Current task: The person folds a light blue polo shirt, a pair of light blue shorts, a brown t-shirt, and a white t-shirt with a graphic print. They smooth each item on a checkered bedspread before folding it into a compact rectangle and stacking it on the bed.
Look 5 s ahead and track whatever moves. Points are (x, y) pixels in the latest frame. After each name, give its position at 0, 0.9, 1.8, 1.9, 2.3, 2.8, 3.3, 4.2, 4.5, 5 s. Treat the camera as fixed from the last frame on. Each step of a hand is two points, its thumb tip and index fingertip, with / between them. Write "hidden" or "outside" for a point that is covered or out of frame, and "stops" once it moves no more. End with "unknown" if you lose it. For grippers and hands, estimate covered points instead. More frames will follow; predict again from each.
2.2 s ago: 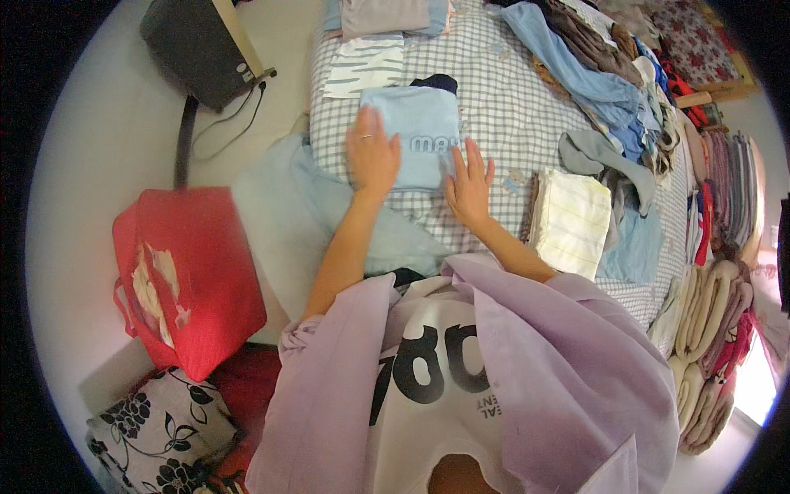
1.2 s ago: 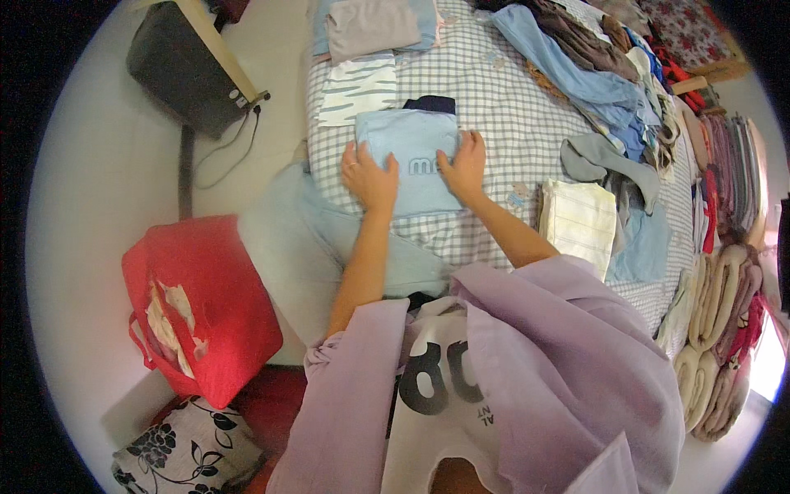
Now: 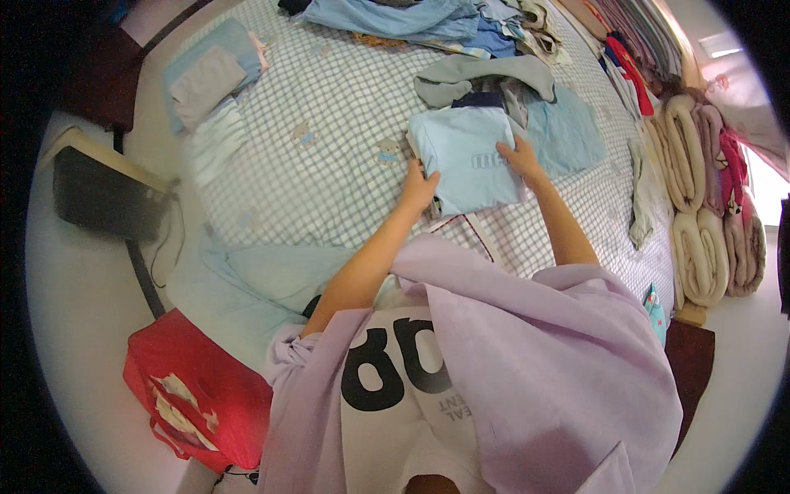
light blue polo shirt: (467, 158) (442, 152) stops
light blue shorts: (401, 17) (401, 17) (401, 17) (401, 17) (397, 16) (300, 101) (296, 111) (223, 98) (202, 118) (287, 154)
right hand: (498, 143)/(503, 138) (457, 155)/(471, 126) (399, 88)/(402, 74) (404, 79)/(407, 67) (416, 47)/(419, 49) (308, 195)/(300, 185) (366, 163)/(352, 143) (304, 54)/(269, 37) (288, 13)/outside (275, 15)/outside

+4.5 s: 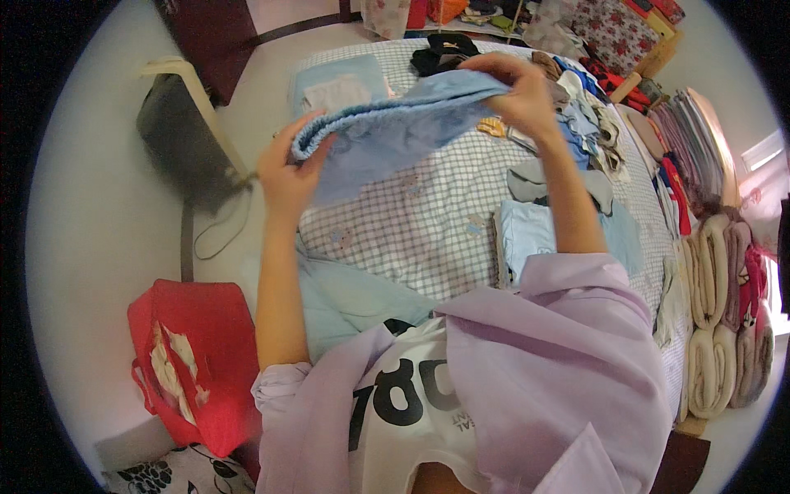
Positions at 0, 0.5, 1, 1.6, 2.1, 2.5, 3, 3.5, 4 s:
light blue shorts: (395, 133) (410, 195) (413, 197) (406, 192) (368, 196) (366, 209) (361, 214) (360, 220) (369, 220)
left hand: (330, 134)/(321, 109) (314, 111)/(290, 95) (354, 239)/(337, 219) (304, 228)/(308, 216) (316, 214)/(323, 220) (315, 220)/(309, 223) (316, 225)/(301, 220) (369, 229)/(350, 207) (326, 200)/(344, 194)
right hand: (480, 95)/(464, 63) (438, 79)/(454, 61) (470, 224)/(487, 201) (511, 176)/(518, 172) (341, 277)/(321, 240) (396, 240)/(407, 212) (385, 258)/(391, 251) (352, 304)/(363, 296) (408, 208)/(414, 205)

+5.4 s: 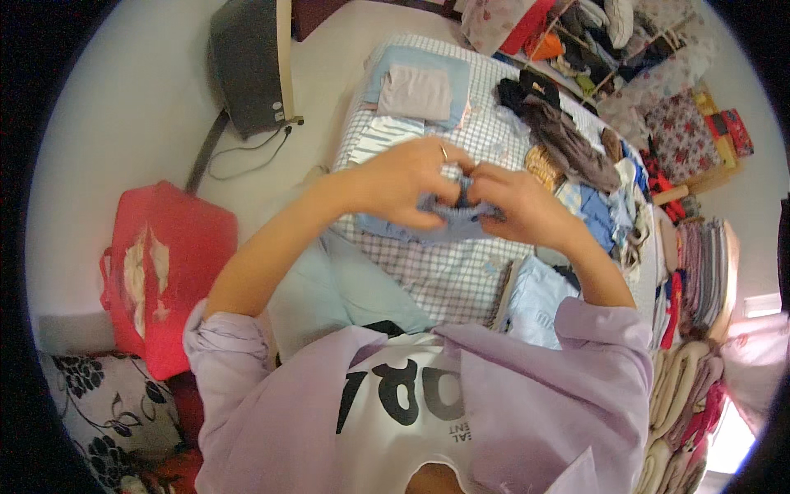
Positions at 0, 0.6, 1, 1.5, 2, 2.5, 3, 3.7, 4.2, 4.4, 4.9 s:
light blue shorts: (432, 222) (455, 156) (428, 122) (430, 100) (384, 143) (443, 119) (426, 193) (424, 207) stops
left hand: (433, 221)/(440, 200) (362, 138)/(357, 112) (328, 44)/(308, 29) outside (488, 6)/outside outside (392, 132)/(369, 117) (377, 227)/(364, 211) (407, 220)/(403, 194) (409, 224)/(405, 196) (431, 261)/(434, 230)
right hand: (489, 221)/(479, 203) (569, 150)/(579, 139) (572, 85)/(584, 80) (563, 38)/(576, 39) outside (533, 47)/(537, 25) (464, 139)/(493, 136) (447, 264)/(466, 258) (410, 210)/(412, 185) (423, 188)/(435, 166) (405, 167)/(414, 144)

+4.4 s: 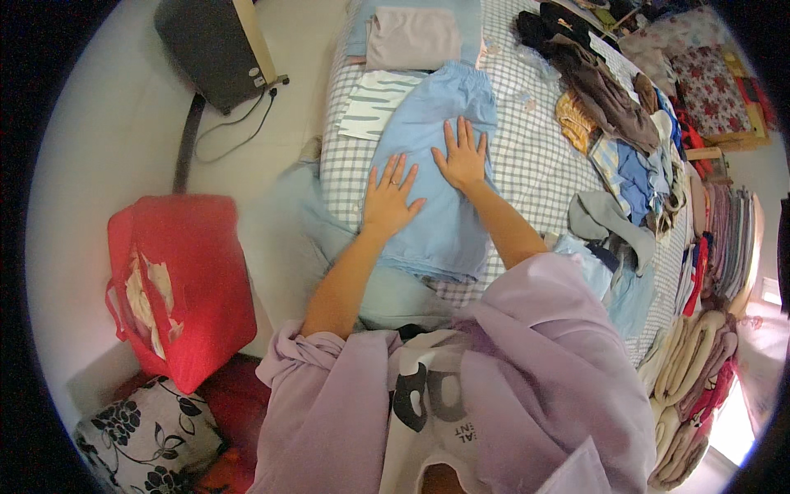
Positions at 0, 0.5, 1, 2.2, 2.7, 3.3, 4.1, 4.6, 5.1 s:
light blue shorts: (434, 173) (434, 173) (434, 173) (438, 175) (442, 185) stops
left hand: (423, 199)/(415, 165) (451, 239)/(453, 202) (468, 253)/(470, 249) (401, 204)/(378, 187) (404, 259)/(402, 225) (408, 251)/(376, 208) (387, 239)/(373, 240) stops
right hand: (435, 150)/(448, 122) (411, 127)/(419, 97) (417, 127)/(427, 102) (476, 226)/(477, 227) (467, 272)/(498, 241) (476, 274)/(496, 259) (462, 288)/(466, 277) (466, 283)/(484, 268) (468, 280)/(468, 275)

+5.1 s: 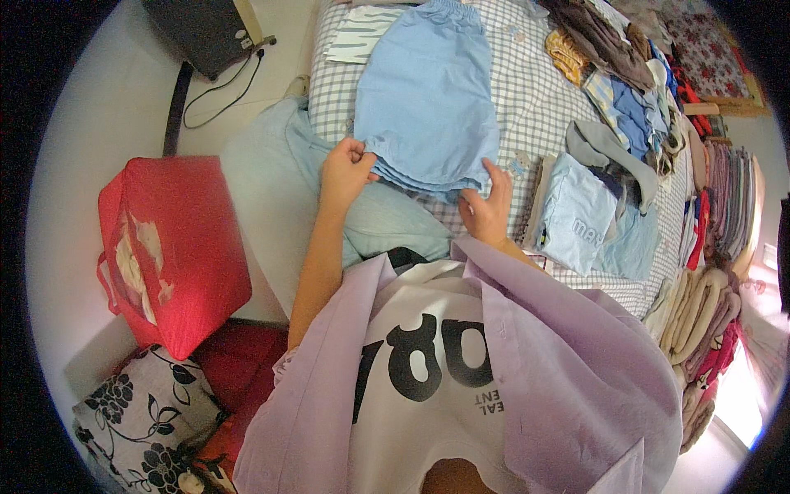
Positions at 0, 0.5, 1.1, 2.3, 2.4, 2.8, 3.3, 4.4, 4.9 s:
light blue shorts: (428, 101) (427, 100) (425, 100) (427, 81) (431, 78) (519, 109) outside (471, 85) (471, 85)
left hand: (374, 155)/(367, 155) (370, 153)/(361, 151) (370, 154)/(361, 151) (360, 152)/(358, 130) (356, 135)/(362, 109) (292, 137)/(300, 73) unknown
right hand: (466, 199)/(465, 191) (471, 196)/(463, 183) (467, 195)/(465, 187) (494, 156)/(498, 136) (514, 137)/(520, 111) (674, 165)/(693, 147) unknown

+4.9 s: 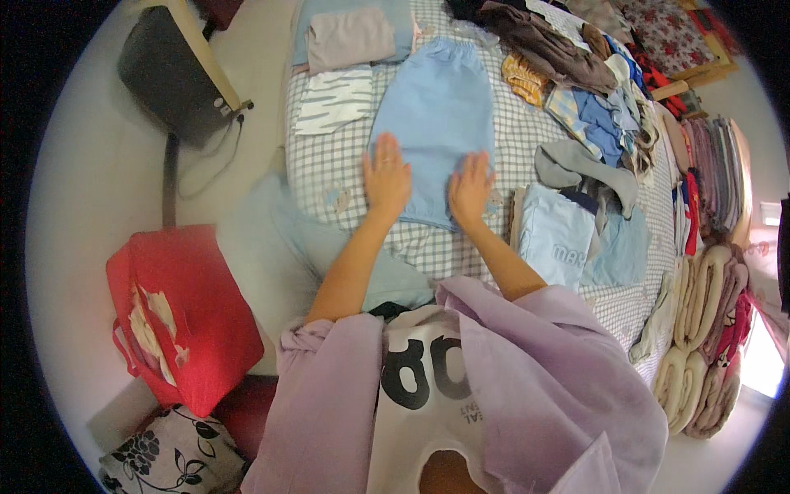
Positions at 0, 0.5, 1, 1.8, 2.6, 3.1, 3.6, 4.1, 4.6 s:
light blue shorts: (433, 133) (433, 133) (433, 133) (434, 80) (419, 154) (427, 146) (423, 146) (418, 165) (417, 171)
left hand: (411, 166)/(394, 141) (400, 143)/(386, 117) (422, 116)/(413, 92) (400, 11)/(392, 17) (385, 176)/(369, 176) (380, 137)/(373, 130) (376, 140)/(364, 153) (372, 179)/(358, 189) (428, 169)/(432, 145)
right hand: (451, 171)/(470, 151) (460, 143)/(478, 125) (465, 122)/(485, 109) (509, 44)/(501, 44) (457, 175)/(468, 185) (478, 153)/(482, 159) (470, 146)/(476, 154) (463, 172)/(472, 183) (426, 171)/(431, 145)

